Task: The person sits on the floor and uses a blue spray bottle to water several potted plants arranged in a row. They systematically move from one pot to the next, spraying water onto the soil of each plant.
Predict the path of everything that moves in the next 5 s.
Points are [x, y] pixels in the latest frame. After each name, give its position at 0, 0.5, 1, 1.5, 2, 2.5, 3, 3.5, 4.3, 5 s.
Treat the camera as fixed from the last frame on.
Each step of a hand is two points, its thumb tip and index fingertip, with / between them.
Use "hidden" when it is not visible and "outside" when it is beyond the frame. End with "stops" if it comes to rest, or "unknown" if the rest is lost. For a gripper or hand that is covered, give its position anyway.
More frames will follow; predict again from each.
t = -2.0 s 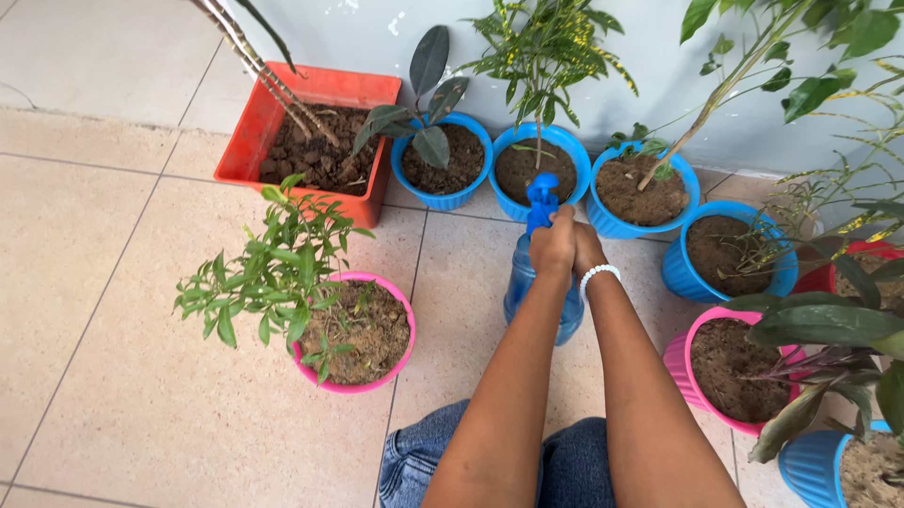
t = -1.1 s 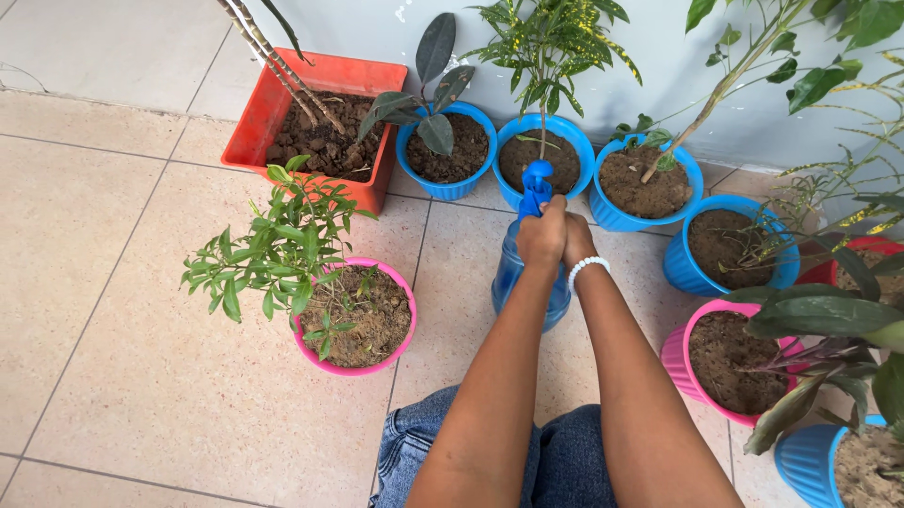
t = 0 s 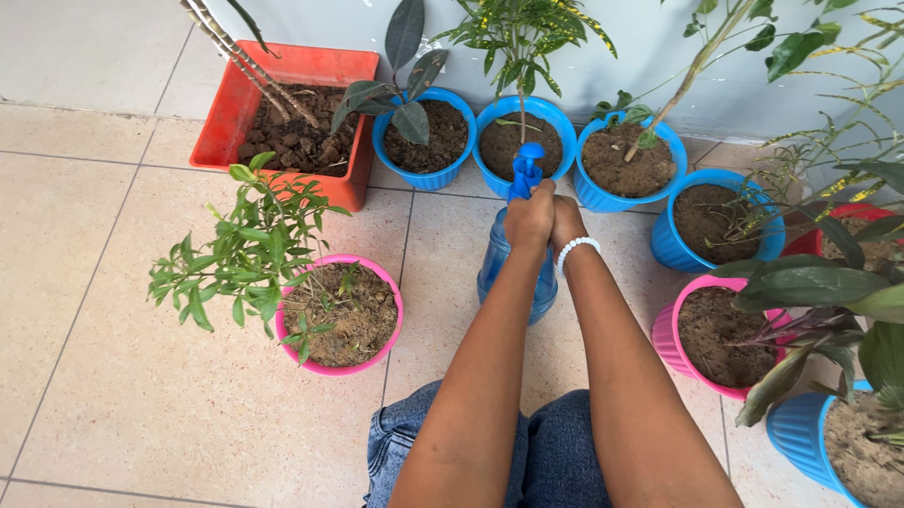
blue spray bottle: [500, 248] [545, 267] [545, 268] [548, 274] [548, 272] [551, 272] [552, 270] stops
left hand: [549, 182]/[533, 207] [551, 180]/[537, 203] [560, 181]/[552, 204] [566, 177]/[547, 205] [561, 180]/[554, 201] [565, 178]/[555, 203] [571, 176]/[561, 204] [574, 176]/[548, 204] [572, 176]/[551, 199] [576, 173]/[563, 196]
right hand: [535, 186]/[527, 204] [536, 184]/[530, 202] [545, 182]/[532, 198] [551, 186]/[538, 200] [551, 187]/[542, 206] [550, 183]/[540, 205] [560, 181]/[548, 206] [560, 182]/[548, 206] [561, 183]/[550, 201] [563, 175]/[553, 197]

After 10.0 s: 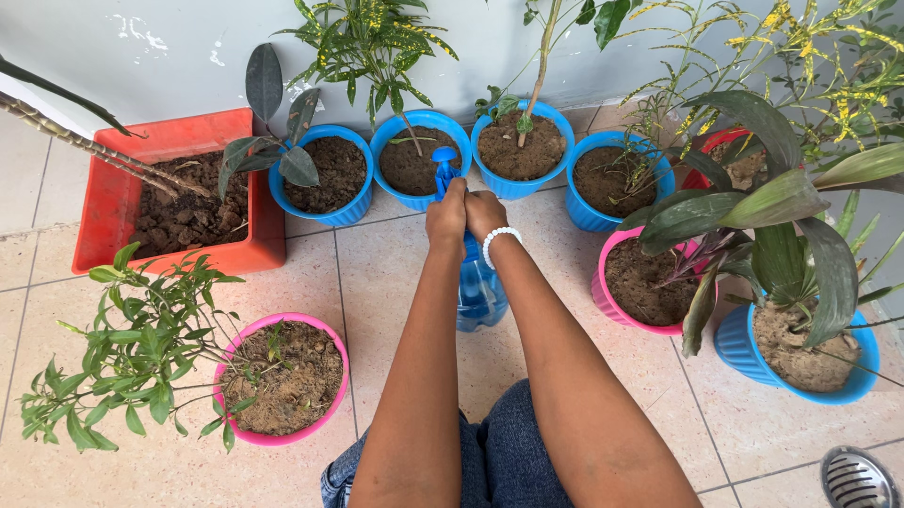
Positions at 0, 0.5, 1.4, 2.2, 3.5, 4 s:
blue spray bottle: [473, 274] [473, 273] [498, 272] [518, 268] stops
left hand: [461, 179]/[463, 203] [465, 182]/[464, 207] [515, 175]/[509, 202] [547, 171]/[539, 193] [532, 170]/[527, 196] [530, 167]/[523, 196]
right hand: [457, 190]/[461, 215] [460, 188]/[466, 213] [505, 183]/[508, 208] [547, 170]/[534, 202] [531, 169]/[530, 204] [532, 169]/[534, 202]

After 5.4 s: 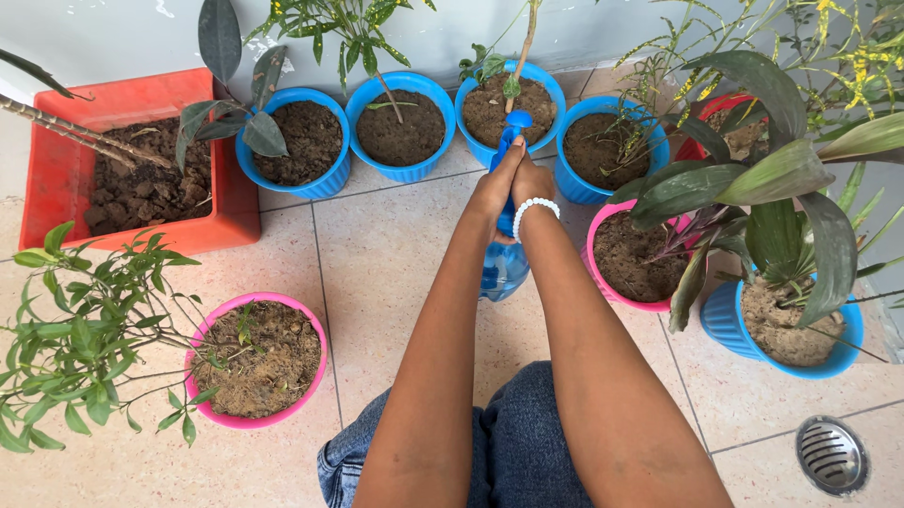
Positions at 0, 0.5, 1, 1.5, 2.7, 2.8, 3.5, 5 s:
left hand: [521, 140]/[513, 172] [521, 139]/[510, 173] [520, 140]/[511, 174] [520, 141]/[512, 173] [514, 140]/[507, 173] [513, 140]/[506, 173] [510, 125]/[505, 155] [513, 130]/[506, 163]
right hand: [521, 141]/[522, 176] [523, 139]/[522, 176] [521, 140]/[521, 176] [519, 142]/[515, 173] [512, 143]/[506, 174] [511, 142]/[502, 170] [514, 122]/[513, 160] [516, 132]/[510, 166]

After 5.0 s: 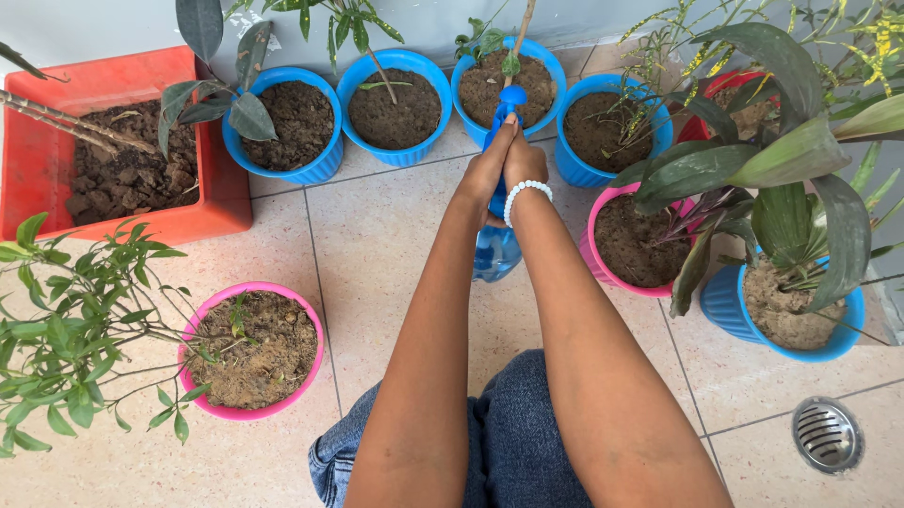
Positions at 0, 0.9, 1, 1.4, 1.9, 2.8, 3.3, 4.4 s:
left hand: [513, 119]/[504, 152] [512, 118]/[504, 149] [513, 117]/[507, 149] [508, 116]/[503, 146] [509, 114]/[503, 147] [522, 129]/[518, 144] [527, 129]/[518, 144] [530, 127]/[510, 147]

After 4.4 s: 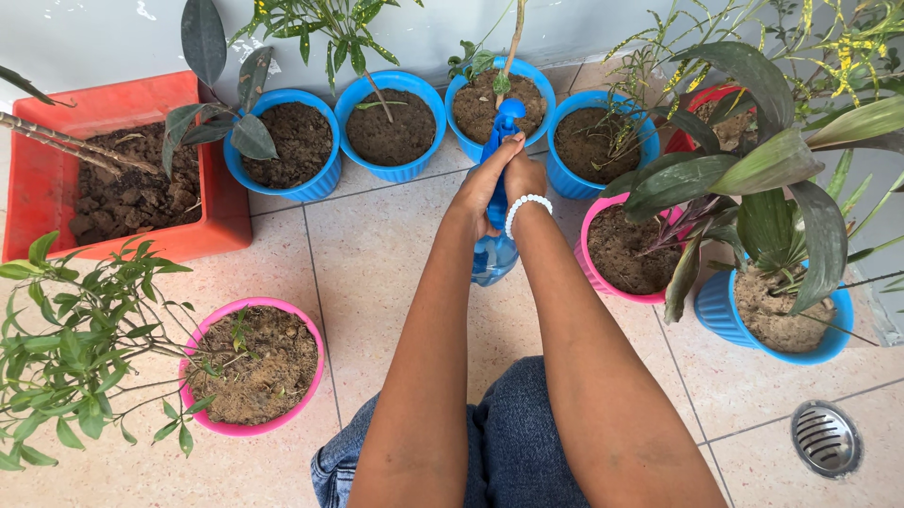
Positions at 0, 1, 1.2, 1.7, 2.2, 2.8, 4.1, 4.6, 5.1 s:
left hand: [521, 138]/[503, 158] [518, 133]/[519, 146] [521, 134]/[520, 156] [514, 129]/[518, 143] [513, 132]/[521, 155] [513, 133]/[519, 152] [512, 135]/[518, 161] stops

